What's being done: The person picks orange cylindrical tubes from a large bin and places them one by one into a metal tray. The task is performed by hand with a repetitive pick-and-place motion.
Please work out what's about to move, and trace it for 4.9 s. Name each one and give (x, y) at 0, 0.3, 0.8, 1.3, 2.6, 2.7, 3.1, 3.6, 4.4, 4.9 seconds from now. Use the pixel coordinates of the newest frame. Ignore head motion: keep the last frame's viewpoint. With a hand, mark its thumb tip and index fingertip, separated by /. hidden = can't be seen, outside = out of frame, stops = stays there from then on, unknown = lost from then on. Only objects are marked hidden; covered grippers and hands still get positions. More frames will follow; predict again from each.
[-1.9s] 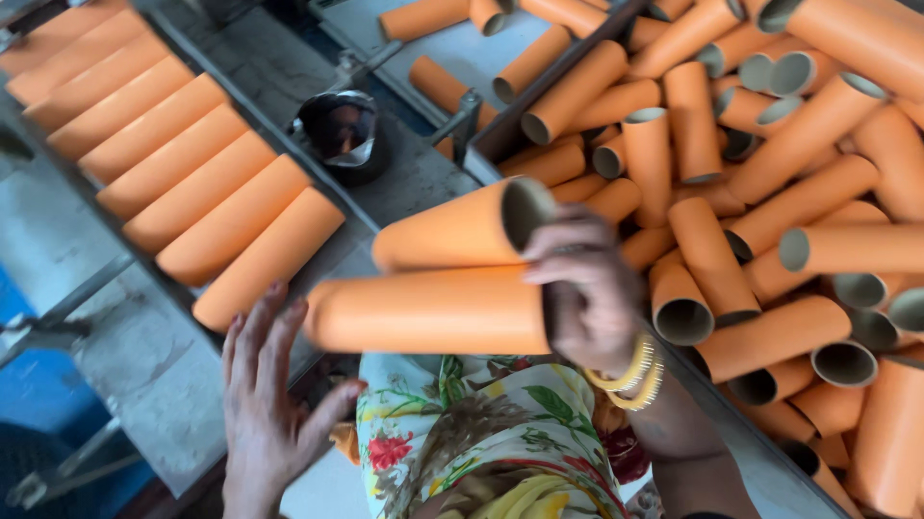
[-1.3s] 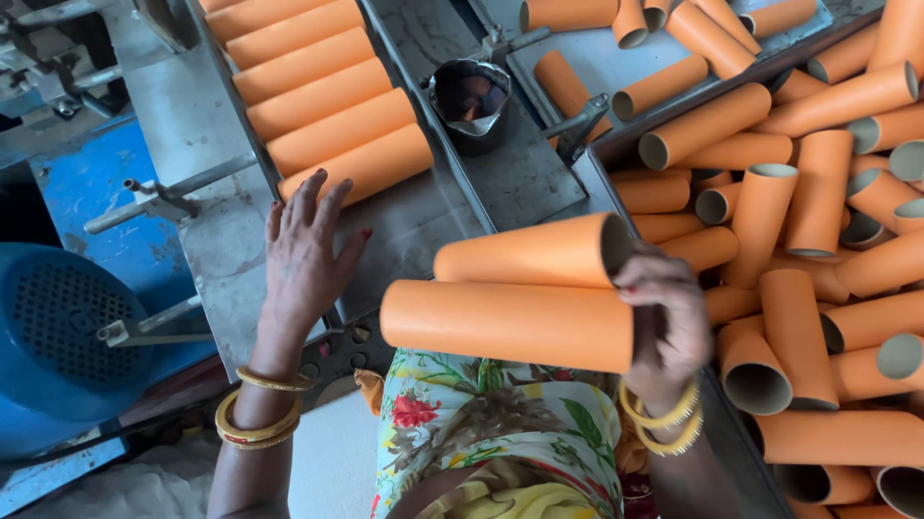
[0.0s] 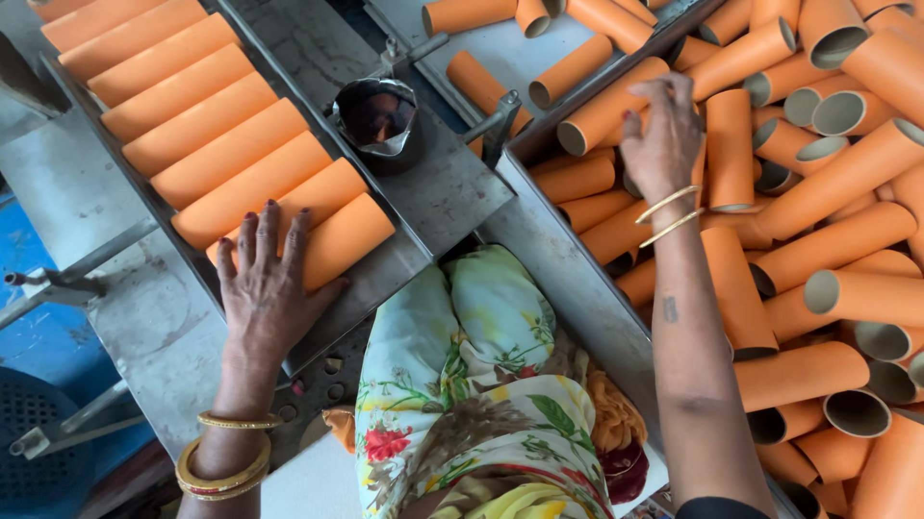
pair of orange cardboard tubes: (306, 226) (296, 211) (287, 207) (183, 137) stops
orange cardboard tube: (686, 188) (693, 190) (693, 160) (366, 244) (293, 241) (292, 239) (234, 211) stops
orange cardboard tube: (612, 105) (612, 105) (612, 105) (612, 105) (675, 114) (656, 108) (402, 223) (295, 236) (288, 236) (278, 235)
orange cardboard tube: hidden hidden hidden hidden hidden hidden hidden hidden (659, 129) (670, 148)
left hand: (343, 281)/(301, 210) (334, 262)/(289, 194) (332, 254)/(285, 186) (346, 269)/(294, 193) (326, 262)/(277, 201) (336, 265)/(282, 196) (364, 272)/(307, 201) (319, 272)/(279, 205) (317, 267)/(274, 213) (328, 264)/(286, 209)
right hand: (627, 116)/(636, 90) (641, 162)/(662, 132) (727, 133)/(720, 110) (459, 231)/(460, 216) (721, 120)/(731, 93) (717, 137)/(724, 116) (470, 217)/(455, 185) (582, 127)/(568, 100) (657, 158)/(649, 146) (752, 137)/(779, 122)

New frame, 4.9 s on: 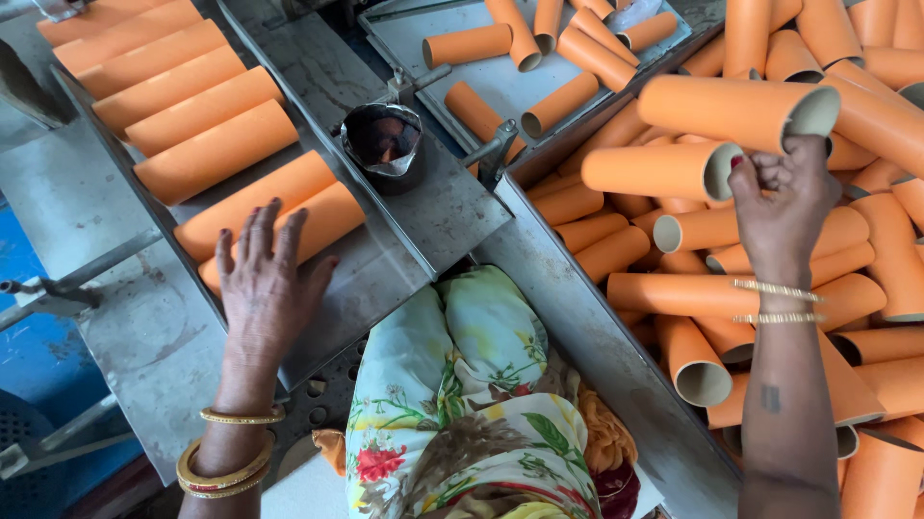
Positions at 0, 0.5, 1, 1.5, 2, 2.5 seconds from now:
orange cardboard tube: (289, 235) (262, 185) stops
orange cardboard tube: (661, 170) (434, 268) (280, 229) (331, 201) stops
orange cardboard tube: (736, 112) (479, 185) (468, 235) (335, 232) (306, 236) (305, 238)
left hand: (336, 265)/(301, 210) (419, 284)/(410, 217) (306, 255)/(271, 206) (341, 281)/(298, 210) (301, 281)/(267, 223) (301, 272)/(266, 225)
right hand: (734, 163)/(758, 151) (542, 231)/(549, 212) (541, 247)/(531, 240) (450, 256)/(454, 196) (912, 381)/outside (876, 386)/(869, 384)

